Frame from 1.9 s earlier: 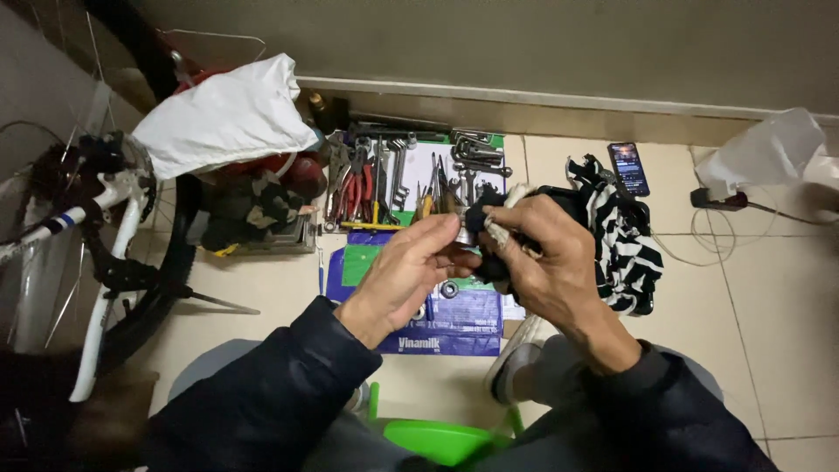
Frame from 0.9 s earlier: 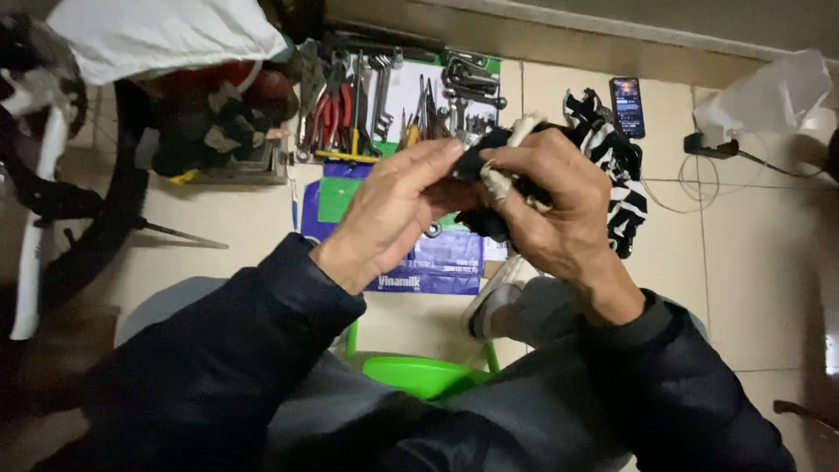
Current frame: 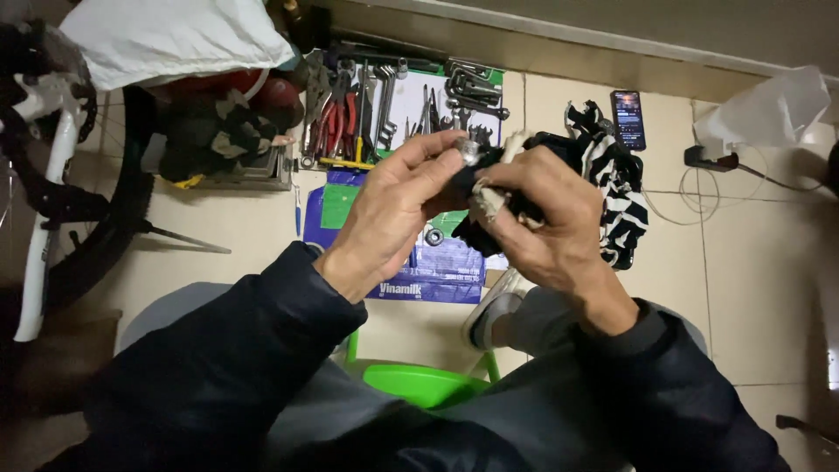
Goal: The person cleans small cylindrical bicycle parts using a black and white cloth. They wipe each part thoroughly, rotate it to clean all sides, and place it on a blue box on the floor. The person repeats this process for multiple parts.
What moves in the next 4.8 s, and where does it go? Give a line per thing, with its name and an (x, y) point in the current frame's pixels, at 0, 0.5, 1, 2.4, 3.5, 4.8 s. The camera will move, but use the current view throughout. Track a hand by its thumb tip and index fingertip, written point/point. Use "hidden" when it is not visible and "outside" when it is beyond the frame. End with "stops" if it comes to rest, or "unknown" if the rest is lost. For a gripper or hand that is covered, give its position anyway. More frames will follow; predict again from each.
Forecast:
black and white cloth: (496, 199) (501, 185) (509, 183) (509, 191) (522, 181) (495, 223)
silver metal socket: (468, 156) (471, 149) (469, 164) (474, 168) (475, 161) (466, 177)
left hand: (449, 160)/(467, 138) (456, 169)/(479, 139) (461, 165)/(483, 146) (465, 167)/(478, 143) (475, 177)/(489, 143) (453, 159)/(469, 159)
right hand: (479, 203)/(481, 178) (495, 198)/(492, 165) (498, 173)/(501, 156) (503, 171)/(503, 150) (509, 170)/(515, 151) (491, 203)/(485, 148)

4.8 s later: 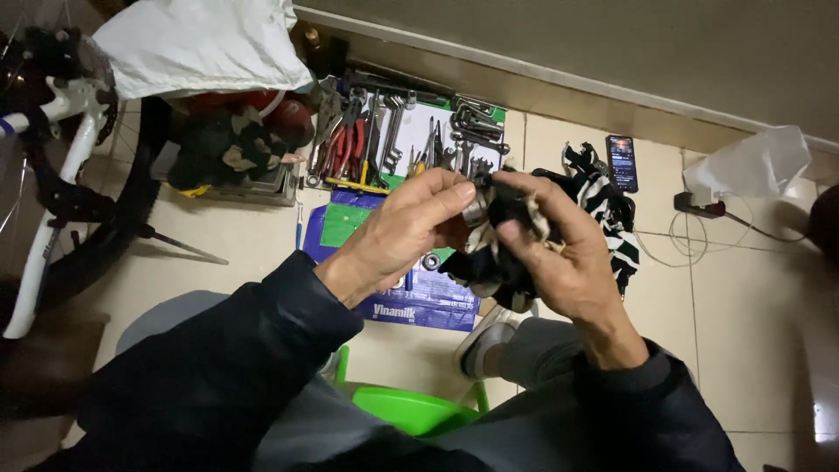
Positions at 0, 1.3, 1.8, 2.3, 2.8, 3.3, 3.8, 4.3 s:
black and white cloth: (501, 249) (527, 233) (518, 264) (520, 254) (520, 262) (507, 241) (503, 229) (501, 256)
silver metal socket: (475, 206) (482, 200) (486, 204) (478, 235) (484, 230) (462, 191) (464, 198) (482, 221)
left hand: (465, 188)/(477, 190) (462, 186)/(472, 191) (480, 208)/(483, 192) (474, 202)/(474, 244) (486, 243)/(475, 230) (459, 183)/(458, 180) (475, 204)/(476, 187) (484, 212)/(471, 211)
right hand: (498, 231)/(496, 181) (538, 191)/(544, 179) (510, 227)/(515, 191) (510, 249)/(508, 232) (517, 230)/(517, 203) (499, 236)/(506, 206) (501, 226)/(504, 202) (505, 239)/(508, 220)

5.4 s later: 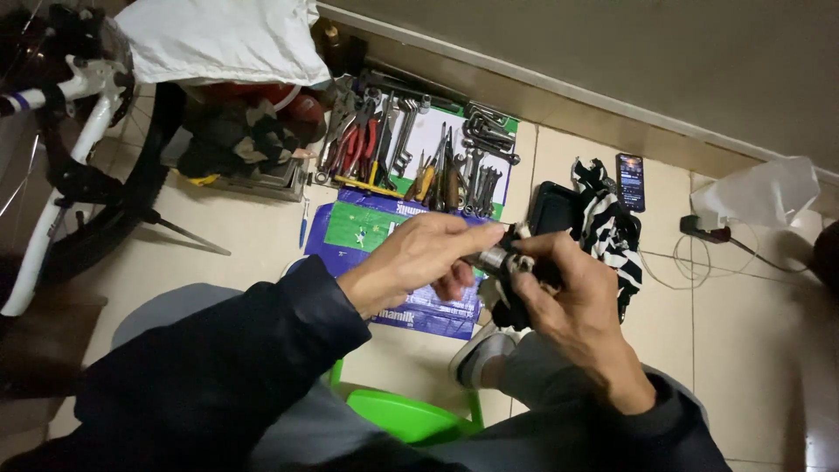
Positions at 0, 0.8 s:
right hand: (511, 278)/(513, 247) (514, 257)/(520, 221)

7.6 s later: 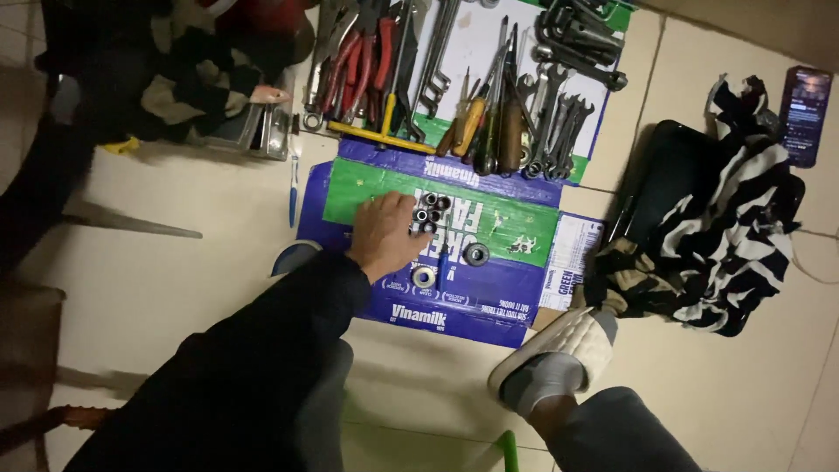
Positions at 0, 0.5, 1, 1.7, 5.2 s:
black and white cloth: hidden hidden outside outside (692, 187)
left hand: (426, 235)/(412, 209) (454, 198)/(447, 198) (579, 302)/(567, 273) outside (778, 417)/(738, 371)

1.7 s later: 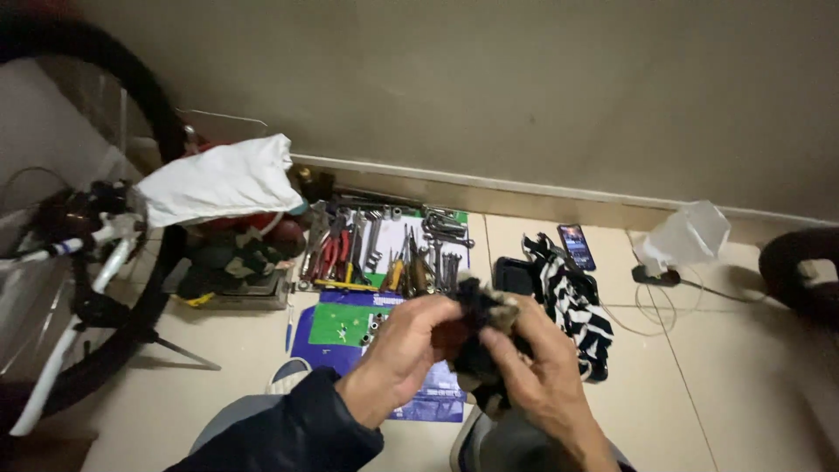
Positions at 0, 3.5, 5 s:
black and white cloth: (485, 344) (460, 204) (465, 232)
left hand: (455, 308)/(463, 313) (438, 240)/(438, 241) (445, 260)/(439, 256)
right hand: (494, 337)/(488, 306) (471, 219)/(459, 215) (466, 248)/(469, 234)

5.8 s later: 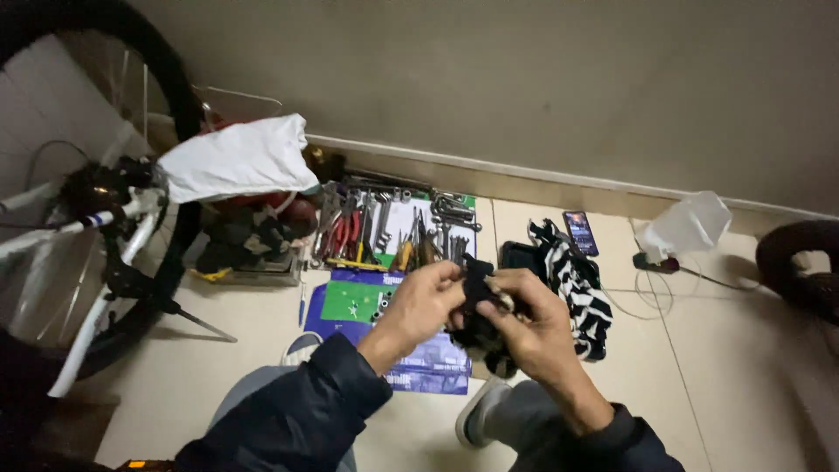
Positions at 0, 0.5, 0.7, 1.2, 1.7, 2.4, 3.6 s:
black and white cloth: (485, 319) (491, 340) (482, 300) (491, 332) (503, 310) (482, 315) (487, 346)
dark metal socket: hidden hidden hidden (479, 276) (455, 260) hidden hidden
left hand: (470, 283)/(472, 289) (483, 292)/(477, 284) (468, 278)/(467, 293) (469, 270)/(472, 260) (463, 264)/(466, 241) (464, 271)/(462, 281) (471, 299)/(472, 287)
right hand: (481, 305)/(486, 287) (494, 286)/(498, 286) (471, 308)/(481, 291) (512, 278)/(507, 277) (525, 269)/(523, 264) (485, 308)/(482, 277) (490, 309)/(485, 288)

